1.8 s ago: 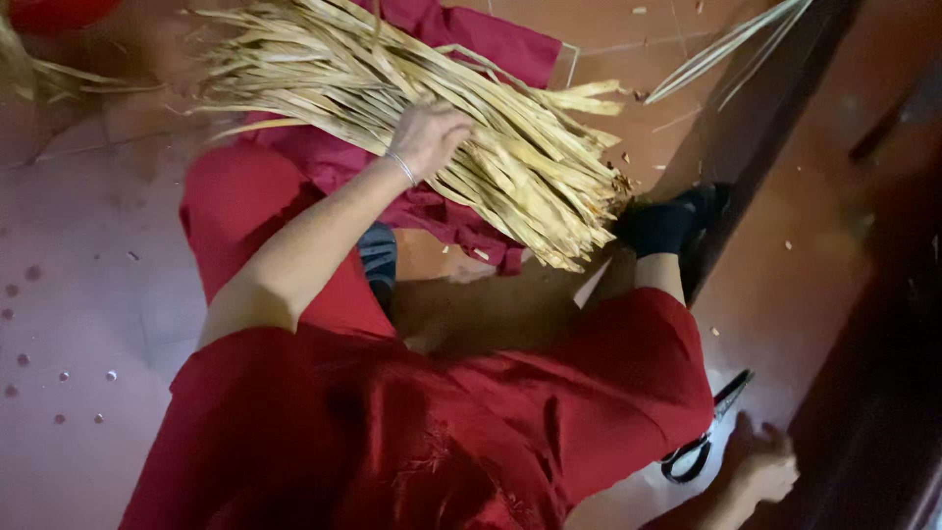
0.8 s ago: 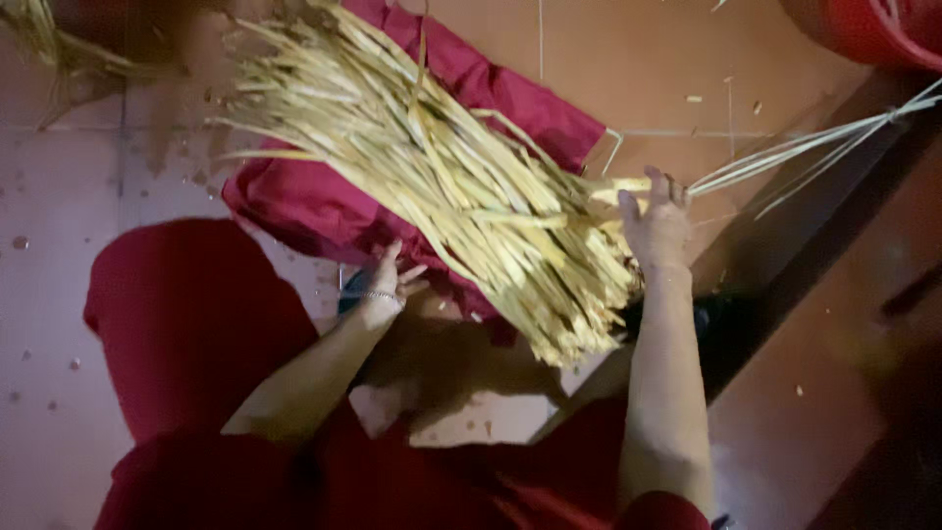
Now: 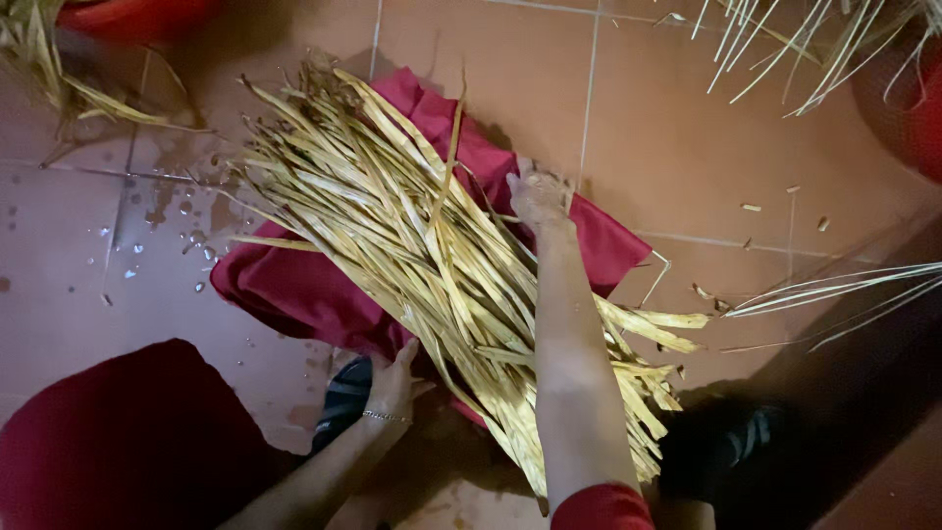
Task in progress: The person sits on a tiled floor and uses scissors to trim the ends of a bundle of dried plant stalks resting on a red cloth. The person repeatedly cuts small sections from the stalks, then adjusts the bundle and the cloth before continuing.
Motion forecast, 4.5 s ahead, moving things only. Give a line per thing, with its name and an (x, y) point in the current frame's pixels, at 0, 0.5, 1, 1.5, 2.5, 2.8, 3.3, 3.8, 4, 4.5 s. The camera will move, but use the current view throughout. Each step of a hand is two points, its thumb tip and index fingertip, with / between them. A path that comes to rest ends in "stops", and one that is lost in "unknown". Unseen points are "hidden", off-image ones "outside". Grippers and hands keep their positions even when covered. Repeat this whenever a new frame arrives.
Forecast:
bundle of dried yellow stalks: (442, 265) (514, 276) (526, 238) (489, 239) (445, 263) (466, 269) stops
red cloth: (339, 294) (426, 224) (595, 361) (527, 362) (422, 408) (339, 452) outside outside outside outside
white wire frame: (659, 271) (569, 352) (478, 433) (349, 353) (273, 295) (245, 274) (249, 263) stops
left hand: (413, 341)/(378, 338) (455, 268)/(435, 231) (528, 145)/(516, 138) (543, 137)/(524, 120) unknown
right hand: (506, 173)/(517, 141) (642, 217)/(645, 214) (629, 321)/(629, 317) (482, 372)/(512, 378) (436, 420)/(446, 404) (493, 442)/(498, 419) outside/(571, 463) (580, 510)/(562, 465) (564, 491)/(549, 457) (488, 437)/(493, 418)

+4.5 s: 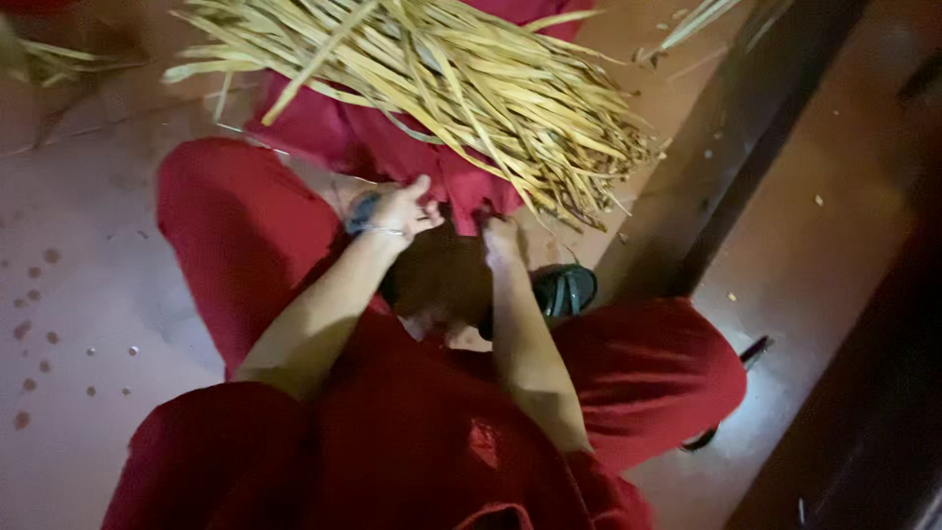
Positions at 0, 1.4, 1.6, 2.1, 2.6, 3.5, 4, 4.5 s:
bundle of dried yellow stalks: (427, 81) (427, 81) (427, 81) (427, 81) (427, 81) (427, 81) (404, 50) (393, 47)
red cloth: (412, 159) (346, 114) (349, 117) (353, 119) (364, 126) (367, 140) outside outside
left hand: (436, 166)/(433, 177) (488, 112)/(497, 133) (486, 134)/(486, 139) (438, 133)/(432, 139) (443, 119)/(458, 126) (446, 150)/(440, 131) (424, 118)/(434, 120) (463, 136)/(473, 127)
right hand: (479, 195)/(480, 185) (489, 126)/(467, 116) (476, 127)/(462, 121) (482, 138)/(468, 134) (450, 106)/(421, 116) (451, 222)/(459, 223) (477, 161)/(449, 152) (576, 161)/(570, 146)

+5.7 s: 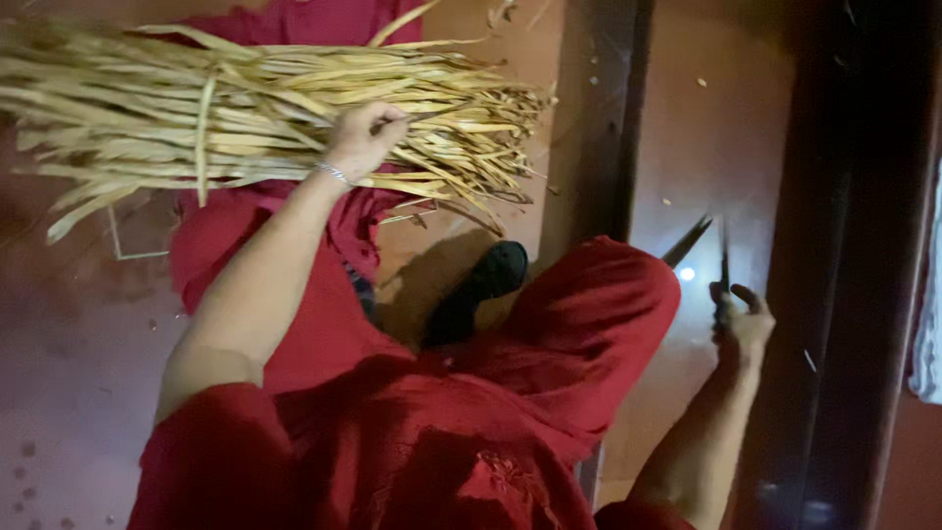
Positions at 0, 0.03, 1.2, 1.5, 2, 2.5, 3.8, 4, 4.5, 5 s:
black scissors: (724, 287) (733, 282) (454, 214) (475, 245) (499, 256) (483, 242) (475, 253) (455, 252) stops
left hand: (403, 125)/(404, 118) (405, 126)/(405, 119) (435, 164)/(430, 152) (427, 189)/(427, 185) (420, 165)/(424, 159) (430, 147)/(431, 143) (419, 154)/(420, 146) (420, 152)/(422, 146) (419, 172)/(419, 170) (431, 178)/(432, 170)
right hand: (719, 288)/(734, 280) (731, 282)/(740, 272) (451, 228)/(440, 227) (474, 238)/(452, 249) (481, 250)/(473, 266) (471, 248)/(460, 256) (470, 252)/(453, 263) (453, 251)/(438, 258) stops

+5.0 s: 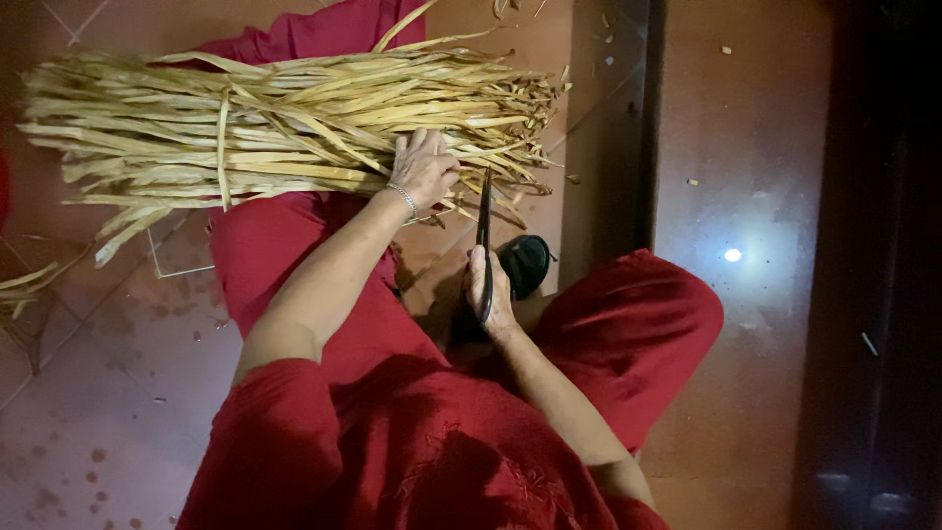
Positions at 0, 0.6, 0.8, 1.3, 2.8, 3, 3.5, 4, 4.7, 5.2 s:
black scissors: (484, 246) (484, 250) (498, 249) (484, 248) (537, 225) (539, 236) (535, 267) (538, 265) (514, 227) (514, 230)
left hand: (456, 179)/(456, 172) (457, 182)/(449, 189) (448, 172)/(446, 171) (452, 166)/(451, 170) (448, 174)/(453, 175) (451, 184)/(455, 183) (458, 197)/(454, 176) (471, 204)/(479, 192) (466, 147)/(457, 164) (472, 157)/(463, 165)
right hand: (479, 247)/(466, 258) (484, 248)/(463, 262) (499, 245)/(473, 259) (482, 247)/(463, 259) (543, 218)/(512, 238) (550, 226)/(516, 237) (550, 252)/(512, 258) (542, 260)/(513, 264) (503, 247)/(507, 229) (514, 242)/(497, 237)

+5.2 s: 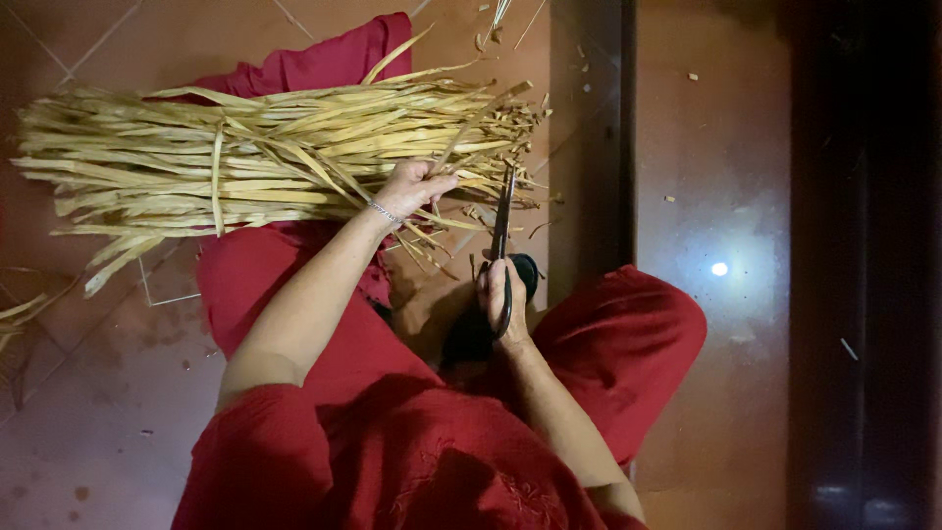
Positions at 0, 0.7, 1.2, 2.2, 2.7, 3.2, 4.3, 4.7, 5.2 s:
black scissors: (499, 250) (497, 252) (507, 250) (536, 248) (514, 252) (479, 267) (500, 256) (503, 252) (484, 258)
left hand: (455, 181)/(447, 189) (457, 177)/(457, 179) (459, 186)/(465, 187) (472, 208)/(477, 202) (469, 239)/(467, 228) (420, 181)/(423, 173) (426, 199)/(428, 199) (419, 173)/(423, 173) (440, 150)/(442, 144)
right hand: (499, 261)/(482, 258) (499, 266)/(482, 260) (516, 253)/(491, 255) (529, 256)/(529, 244) (512, 253)/(494, 266) (477, 261)/(464, 281) (507, 252)/(476, 264) (504, 251)/(478, 266) (478, 259)/(470, 273)

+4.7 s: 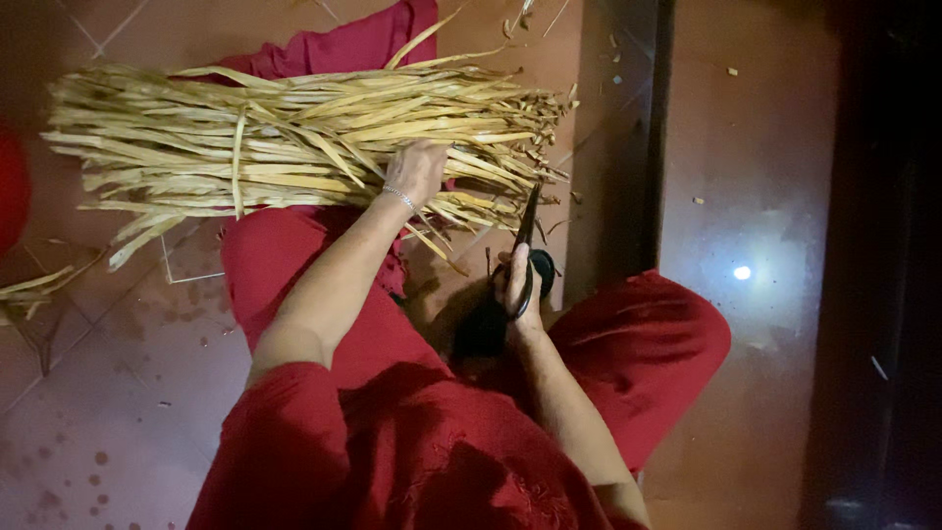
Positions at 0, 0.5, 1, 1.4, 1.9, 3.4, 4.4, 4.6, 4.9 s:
black scissors: (524, 247) (504, 252) (490, 230) (507, 227) (498, 239) (489, 235) (508, 259) (501, 275) (516, 268)
left hand: (442, 163)/(445, 163) (464, 140)/(466, 133) (458, 165)/(456, 162) (444, 142)/(445, 130) (421, 150)/(434, 124) (455, 170)/(451, 169) (463, 189)/(463, 188) (480, 183)/(496, 166) (485, 185)/(491, 173)
right hand: (525, 246)/(498, 261) (498, 253)/(489, 267) (488, 235)/(477, 242) (503, 232)/(487, 240) (491, 244)/(483, 257) (487, 242)/(477, 246) (516, 238)/(485, 261) (515, 246)/(482, 273) (519, 250)/(494, 271)

